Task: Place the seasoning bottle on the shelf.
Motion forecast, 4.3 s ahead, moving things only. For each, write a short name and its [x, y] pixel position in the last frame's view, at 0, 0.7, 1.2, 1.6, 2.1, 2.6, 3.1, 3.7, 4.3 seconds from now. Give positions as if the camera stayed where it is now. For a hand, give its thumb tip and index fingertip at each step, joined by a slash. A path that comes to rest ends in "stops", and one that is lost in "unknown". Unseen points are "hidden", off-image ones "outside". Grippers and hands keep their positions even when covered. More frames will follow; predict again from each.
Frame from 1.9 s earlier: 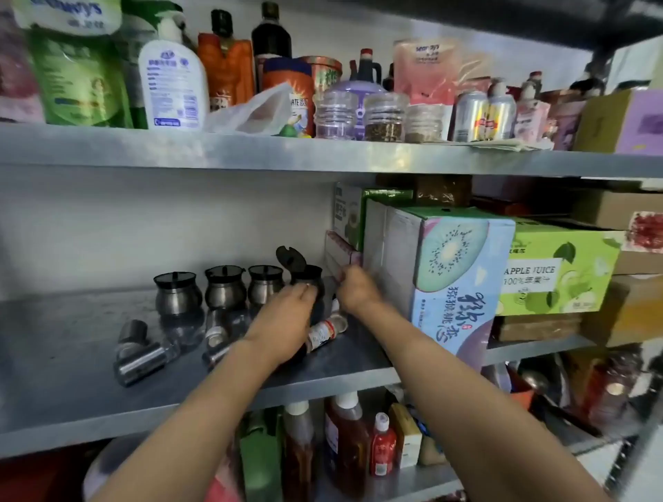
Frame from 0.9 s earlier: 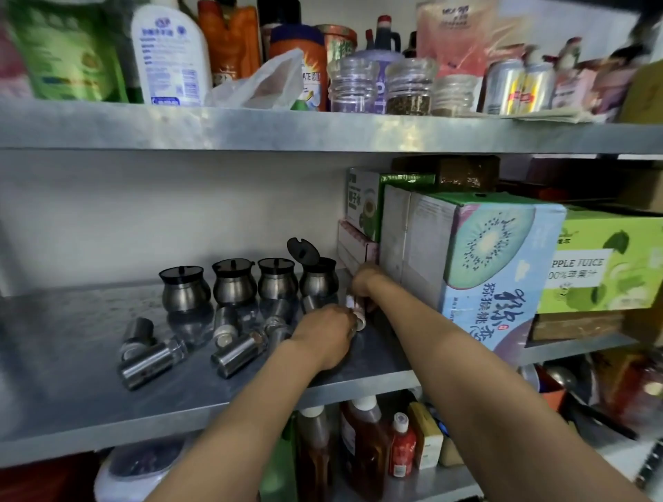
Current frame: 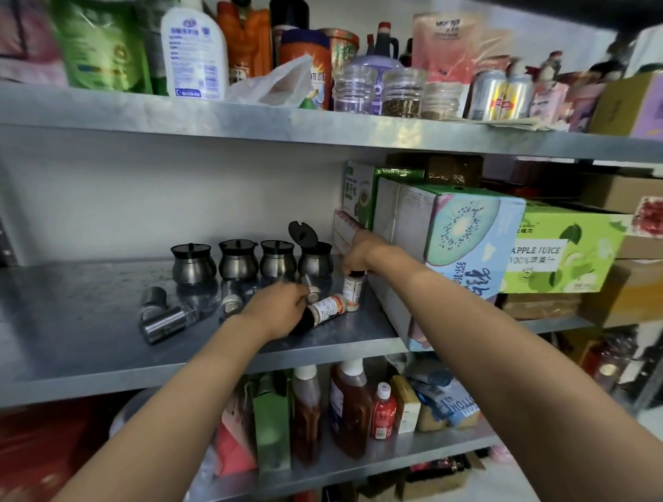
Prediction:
black-capped seasoning bottle with orange and white label: [352, 290] [354, 290] [356, 290] [360, 289] [364, 290] [371, 294] stops
black-capped seasoning bottle with orange and white label: [322, 311] [322, 311] [322, 311] [322, 311] [325, 311] [331, 306] [336, 280] [344, 301] [344, 301]
left hand: [302, 298]/[307, 299] [290, 302]/[296, 294] [282, 296]/[284, 292] [297, 304]/[297, 302] [315, 326]/[303, 300] [301, 308]/[309, 292] [297, 264]/[322, 249] [297, 263]/[321, 236] [288, 289]/[303, 260]
right hand: [353, 267]/[357, 239] [356, 261]/[362, 250] [347, 258]/[357, 239] [363, 262]/[360, 244] [359, 253]/[351, 231] [352, 274]/[336, 271] [331, 295]/[327, 279] [331, 312]/[336, 296] [343, 279]/[345, 262]

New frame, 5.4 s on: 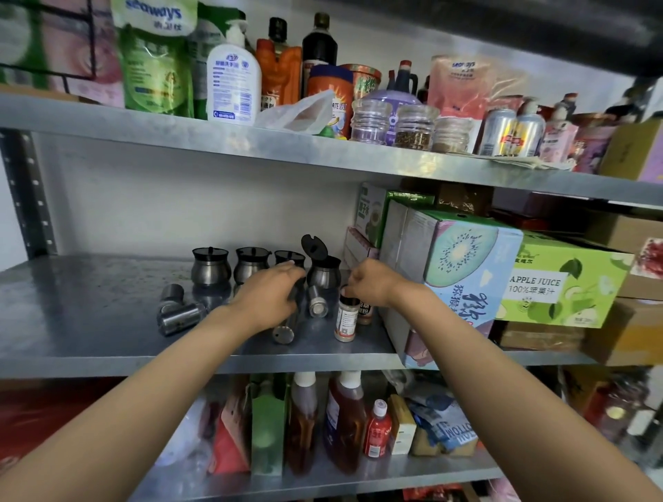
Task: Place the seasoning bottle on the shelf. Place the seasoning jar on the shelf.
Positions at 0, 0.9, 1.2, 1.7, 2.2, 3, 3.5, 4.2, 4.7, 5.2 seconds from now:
small steel seasoning shaker: [316, 303] [316, 303] [316, 303] [321, 304] [318, 292] [314, 271] [316, 281] [313, 311] stops
left hand: [289, 298]/[304, 267] [294, 297]/[305, 282] [292, 301]/[302, 295] [322, 288]/[312, 288] [326, 300]/[318, 289] [319, 283]/[303, 277] [323, 294]/[305, 283] [287, 297]/[286, 296] [290, 278]/[283, 294] [291, 274]/[284, 290]
right hand: [344, 289]/[355, 298] [333, 279]/[351, 289] [349, 292]/[355, 286] [347, 261]/[355, 272] [365, 250]/[363, 256] [330, 252]/[325, 251] [306, 265]/[321, 264] [313, 297]/[321, 298] [310, 293]/[324, 296] [324, 286]/[324, 292]

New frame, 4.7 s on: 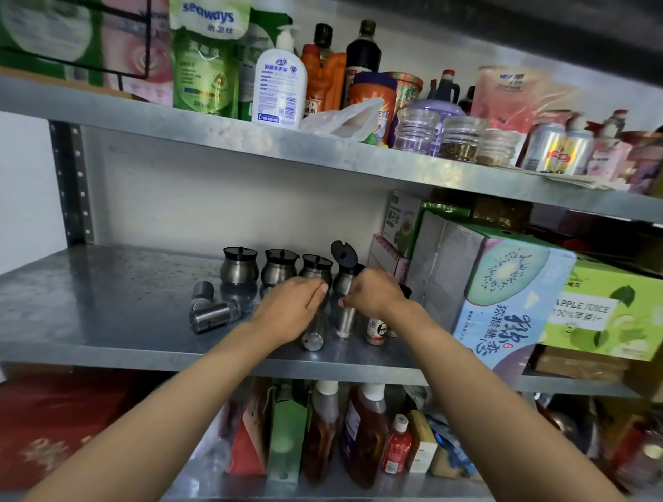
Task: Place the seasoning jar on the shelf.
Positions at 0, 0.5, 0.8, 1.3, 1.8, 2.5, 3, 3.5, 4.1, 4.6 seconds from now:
small steel seasoning shaker: [313, 333] [313, 333] [313, 333] [313, 333] [313, 333] [317, 326] [316, 329] [301, 313] [313, 320] [310, 320]
left hand: [326, 285]/[317, 301] [327, 281]/[319, 297] [324, 285]/[324, 290] [314, 289]/[312, 295] [308, 314]/[317, 314] [331, 342]/[313, 334] [308, 338]/[301, 332] [280, 297]/[300, 289] [295, 306]/[330, 300] [273, 297]/[297, 263]
right hand: [342, 301]/[358, 306] [356, 295]/[358, 301] [340, 301]/[360, 301] [356, 298]/[357, 298] [348, 311]/[351, 306] [354, 291]/[350, 295] [342, 280]/[337, 285] [333, 292]/[327, 299] [362, 279]/[359, 285] [335, 288]/[330, 292]

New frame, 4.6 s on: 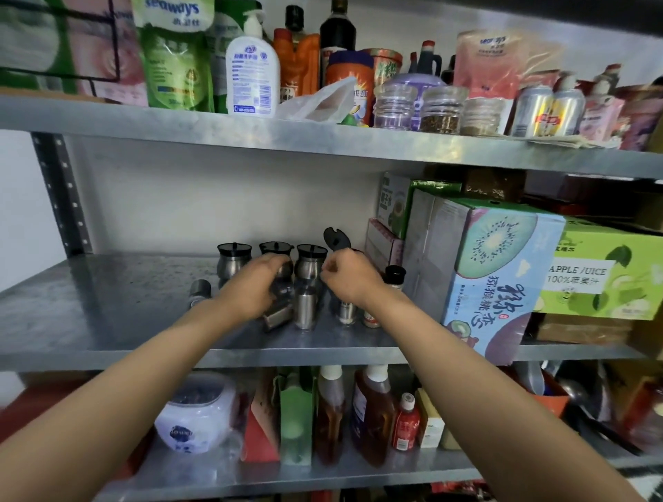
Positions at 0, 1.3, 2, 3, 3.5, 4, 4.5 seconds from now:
left hand: [266, 288]/[287, 252] [263, 311]/[268, 270] [266, 298]/[275, 262] [274, 302]/[281, 265] [268, 298]/[279, 263] [276, 291]/[286, 272] [294, 281]/[295, 285]
right hand: [327, 274]/[322, 278] [298, 293]/[321, 292] [311, 297]/[304, 282] [310, 289]/[315, 298] [303, 290]/[320, 290] [308, 250]/[326, 273] [330, 241]/[344, 261]

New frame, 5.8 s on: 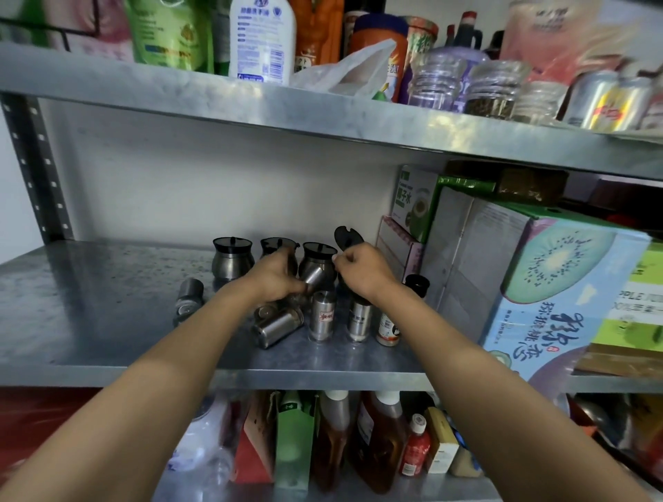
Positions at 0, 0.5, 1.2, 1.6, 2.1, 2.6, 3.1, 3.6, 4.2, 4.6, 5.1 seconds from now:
small steel seasoning shaker: [312, 277] [302, 274] [302, 284] [296, 290] [294, 294] [303, 291] [305, 291] stops
left hand: [308, 289]/[296, 253] [301, 296]/[297, 279] [303, 295]/[293, 289] [258, 266]/[267, 255] [254, 279]/[264, 271] [262, 275]/[273, 267] [261, 279]/[269, 270] [268, 302]/[272, 296] [279, 339]/[261, 334] [267, 316]/[266, 302] [270, 310]/[275, 281]
right hand: [335, 254]/[345, 276] [323, 253]/[332, 274] [314, 261]/[308, 268] [293, 277]/[304, 280] [286, 277]/[308, 278] [304, 279]/[308, 280] [304, 281]/[309, 277] [300, 281]/[310, 275] [310, 256]/[312, 266] [319, 245]/[318, 256] [316, 253]/[317, 265]

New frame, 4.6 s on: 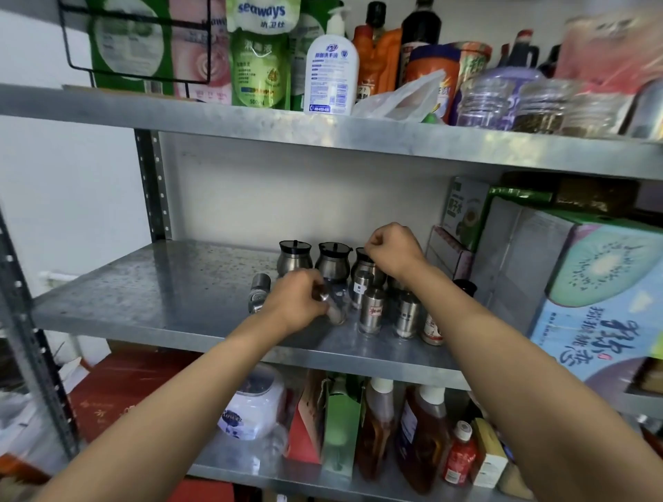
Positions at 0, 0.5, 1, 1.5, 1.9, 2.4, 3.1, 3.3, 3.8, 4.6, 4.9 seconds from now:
left hand: [324, 306]/[324, 293] [326, 301]/[331, 278] [311, 305]/[324, 270] [303, 305]/[314, 289] [304, 307]/[313, 293] [302, 317]/[312, 303] [285, 286]/[294, 275] [288, 284]/[301, 276] [315, 280]/[318, 280] [330, 284]/[316, 278] [313, 289]/[313, 273]
right hand: [370, 248]/[369, 257] [368, 254]/[368, 265] [350, 269]/[352, 280] [340, 296]/[330, 292] [321, 294]/[334, 292] [326, 293]/[338, 293] [340, 267]/[346, 275] [339, 295]/[333, 284] [332, 266]/[343, 273] [356, 245]/[365, 261] [347, 248]/[357, 263]

